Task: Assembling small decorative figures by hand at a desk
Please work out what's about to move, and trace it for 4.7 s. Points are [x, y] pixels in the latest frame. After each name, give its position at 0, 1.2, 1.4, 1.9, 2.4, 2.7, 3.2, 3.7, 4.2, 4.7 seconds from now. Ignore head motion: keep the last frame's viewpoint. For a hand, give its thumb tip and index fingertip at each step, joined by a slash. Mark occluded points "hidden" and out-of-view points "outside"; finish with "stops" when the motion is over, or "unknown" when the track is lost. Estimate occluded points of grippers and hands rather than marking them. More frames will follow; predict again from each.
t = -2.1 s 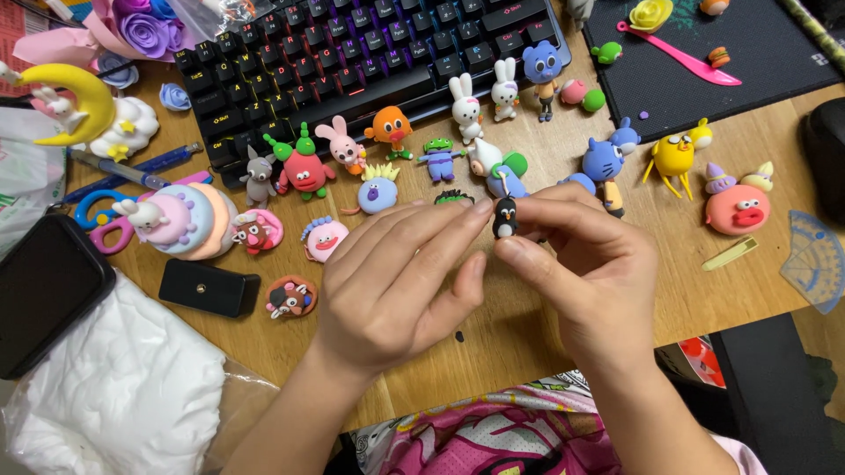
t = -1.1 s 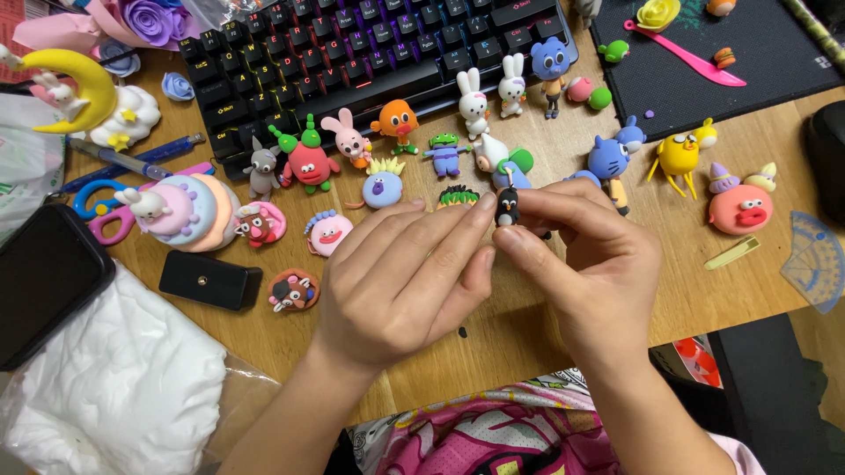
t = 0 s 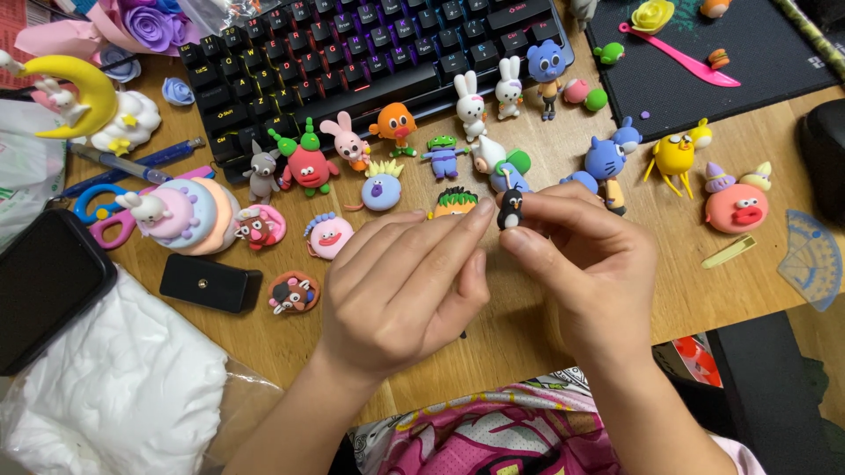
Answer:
small black clay penguin: [510, 210] [508, 219] [510, 219] [511, 220] [511, 220] [507, 223] [518, 259] [510, 255] stops
left hand: [472, 246]/[487, 208] [483, 250]/[494, 231] [480, 252]/[498, 237] [477, 249]/[499, 231] [480, 249]/[496, 231] [484, 251]/[500, 233] [458, 237]/[468, 219] [441, 226]/[457, 216] [437, 220]/[458, 209] [475, 241]/[489, 220]
right hand: [508, 237]/[513, 202] [512, 248]/[515, 210] [516, 245]/[513, 211] [517, 247]/[514, 212] [514, 246]/[516, 212] [510, 249]/[514, 218] [523, 275]/[520, 246] [536, 271]/[534, 231] [510, 346]/[510, 319] [508, 238]/[511, 253]

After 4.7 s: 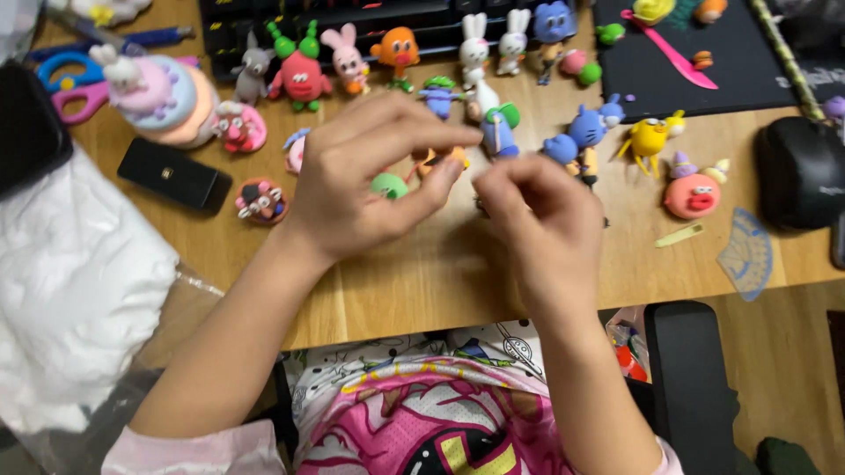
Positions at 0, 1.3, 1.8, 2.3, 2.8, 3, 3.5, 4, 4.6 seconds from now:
small black clay penguin: [589, 222] [589, 222] [591, 226] [416, 252] stops
tiny piece of black clay: hidden [643, 216] hidden hidden hidden [509, 231] [501, 260] hidden hidden
left hand: [457, 156]/[474, 135] [468, 236]/[456, 230] [390, 278]/[364, 278] [325, 290]/[329, 301] [339, 282]/[313, 306] [352, 295]/[315, 302] [327, 290]/[300, 298] [330, 289]/[299, 294] [327, 287]/[298, 291]
right hand: [487, 175]/[487, 192] [679, 232]/[658, 214] [596, 231]/[637, 190] [421, 241]/[366, 220] [488, 276]/[509, 221] [494, 281]/[511, 233] [508, 267]/[493, 261] [519, 243]/[525, 287] [494, 260]/[475, 260]

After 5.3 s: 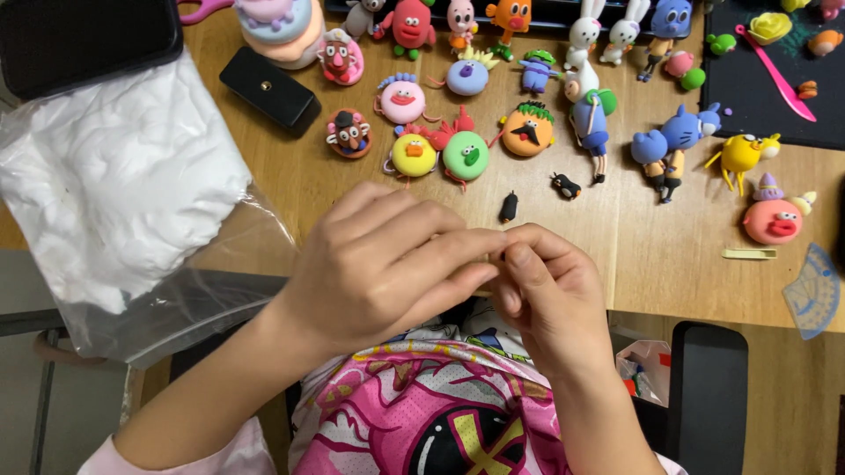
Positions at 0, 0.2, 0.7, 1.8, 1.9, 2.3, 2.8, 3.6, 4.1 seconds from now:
tiny piece of black clay: [503, 255] hidden hidden [487, 261] [484, 263] [482, 261] hidden hidden hidden
left hand: [496, 259]/[504, 230] [502, 250]/[503, 231] [485, 240]/[484, 247] [484, 257]/[475, 255] [477, 255]/[461, 256] [475, 259]/[463, 255] [480, 254]/[478, 258] [493, 263]/[486, 264] [526, 72]/[533, 66]
right hand: [517, 248]/[497, 250] [517, 249]/[499, 248] [502, 258]/[488, 251] [508, 271]/[495, 265] [512, 265]/[497, 266] [508, 266]/[492, 263] [489, 276]/[489, 270] [495, 279]/[499, 277] [608, 104]/[605, 104]

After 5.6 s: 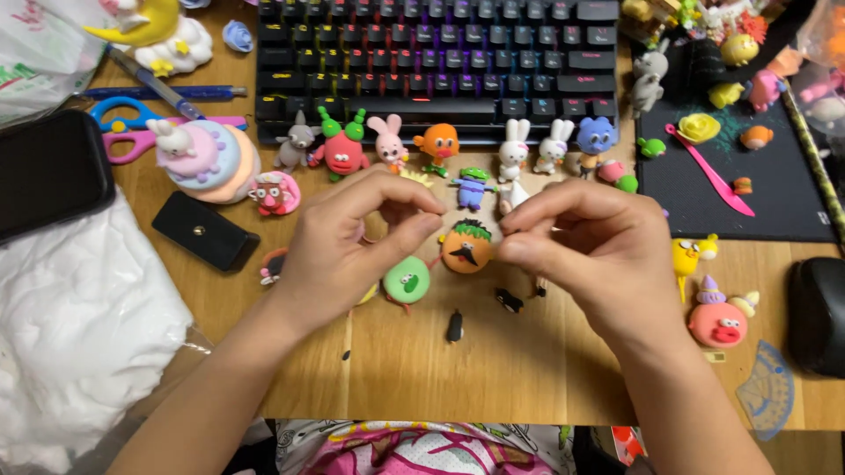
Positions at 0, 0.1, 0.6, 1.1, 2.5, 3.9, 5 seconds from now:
left hand: [435, 218]/[433, 213] [436, 218]/[436, 212] [433, 225]/[429, 225] [420, 234]/[420, 236] [420, 234]/[420, 236] [419, 231]/[422, 232] [421, 233]/[425, 227]
right hand: [501, 245]/[513, 230] [492, 255]/[516, 239] [475, 256]/[494, 249] [511, 197]/[503, 223] [529, 192]/[521, 201] [525, 201]/[520, 227] [488, 230]/[487, 242]

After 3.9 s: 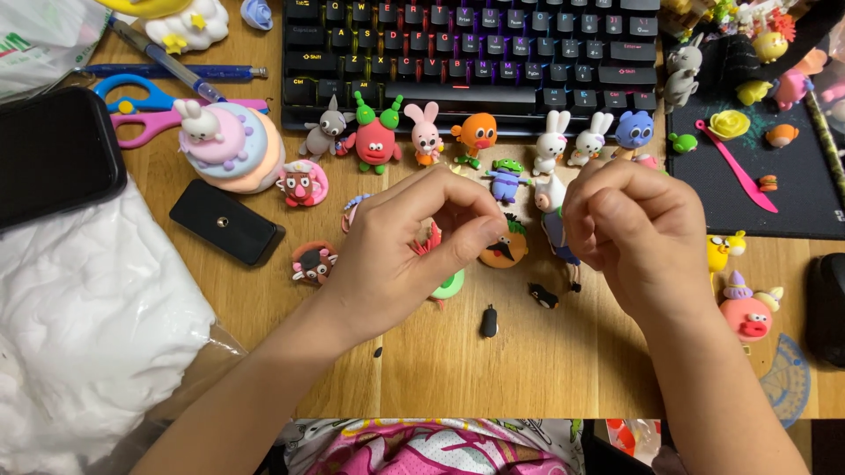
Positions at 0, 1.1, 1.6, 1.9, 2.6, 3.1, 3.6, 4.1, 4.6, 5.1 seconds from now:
tiny piece of black clay: hidden hidden [516, 245] [521, 253] hidden hidden hidden hidden hidden [549, 229]
left hand: [496, 222]/[493, 224] [492, 224]/[491, 218] [501, 238]/[501, 245] [508, 245]/[507, 251] [515, 257]/[515, 246] [502, 236]/[505, 234] [498, 239]/[504, 233] [503, 243]/[506, 234] [510, 244]/[517, 240] [498, 235]/[510, 227]
right hand: [597, 193]/[580, 219] [558, 222]/[550, 234] [536, 249]/[539, 237] [525, 255]/[535, 241] [531, 246]/[530, 243] [544, 240]/[548, 223] [551, 236]/[546, 228] [554, 221]/[545, 217] [541, 240]/[530, 228] [560, 223]/[550, 220]

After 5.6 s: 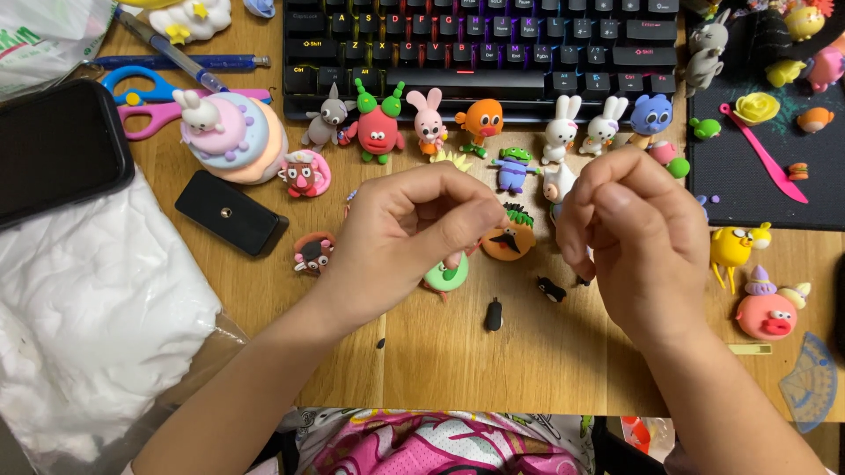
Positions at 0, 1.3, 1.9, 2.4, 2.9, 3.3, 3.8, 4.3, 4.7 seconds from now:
left hand: [493, 211]/[498, 222] [492, 195]/[503, 188] [496, 201]/[508, 190] [501, 206]/[508, 188] [500, 206]/[512, 191] [497, 203]/[509, 192] [497, 203]/[508, 189] [497, 202]/[509, 190] [491, 193]/[504, 191]
right hand: [603, 193]/[585, 203] [579, 187]/[574, 179] [561, 198]/[566, 183] [559, 200]/[565, 192] [569, 186]/[566, 178] [570, 201]/[553, 178] [580, 190]/[559, 189] [590, 190]/[556, 183] [592, 180]/[553, 172]

